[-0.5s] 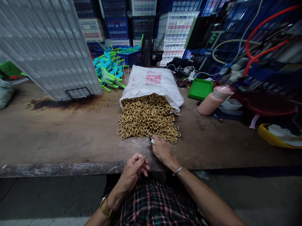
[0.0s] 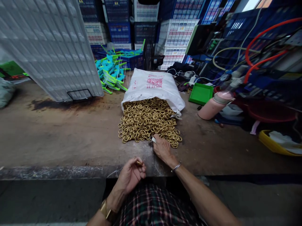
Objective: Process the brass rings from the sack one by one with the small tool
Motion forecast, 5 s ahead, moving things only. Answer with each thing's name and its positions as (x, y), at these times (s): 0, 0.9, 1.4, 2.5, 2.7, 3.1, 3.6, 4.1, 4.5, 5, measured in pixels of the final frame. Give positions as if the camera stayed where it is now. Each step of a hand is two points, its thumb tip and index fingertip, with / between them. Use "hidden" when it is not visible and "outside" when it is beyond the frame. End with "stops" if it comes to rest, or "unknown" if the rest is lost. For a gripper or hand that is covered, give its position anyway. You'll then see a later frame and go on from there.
small white-handled knife: (153, 139) (148, 153) (148, 152) (153, 142) (154, 140) (154, 141) (153, 149) (148, 152) (150, 150) (143, 158)
small bunch of brass rings: (139, 164) hidden hidden hidden (136, 170) (134, 168) hidden hidden hidden hidden
brass ring: hidden hidden hidden hidden hidden hidden (143, 156) (142, 157) (142, 158) (138, 160)
left hand: (138, 158)/(140, 163) (141, 159)/(142, 160) (141, 158)/(142, 164) (141, 160)/(142, 166) (139, 159)/(141, 163) (138, 158)/(139, 160) (140, 154)/(141, 154) (143, 158)/(143, 162) (139, 158)/(140, 162) (138, 158)/(138, 164)
right hand: (156, 141)/(154, 140) (143, 152)/(143, 154) (143, 152)/(144, 158) (156, 146)/(154, 144) (156, 142)/(155, 140) (158, 143)/(155, 142) (145, 153)/(146, 155) (143, 153)/(146, 158) (145, 153)/(145, 158) (147, 163)/(142, 163)

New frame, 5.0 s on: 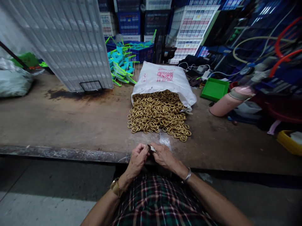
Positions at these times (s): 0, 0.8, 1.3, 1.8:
small white-handled knife: (152, 148) (155, 139) (157, 124) (162, 130)
left hand: (148, 146)/(147, 153) (150, 151)/(151, 159) (144, 151)/(145, 148) (144, 147)/(143, 150)
right hand: (155, 153)/(151, 152) (158, 143)/(155, 142) (156, 125)/(157, 126) (160, 131)/(159, 133)

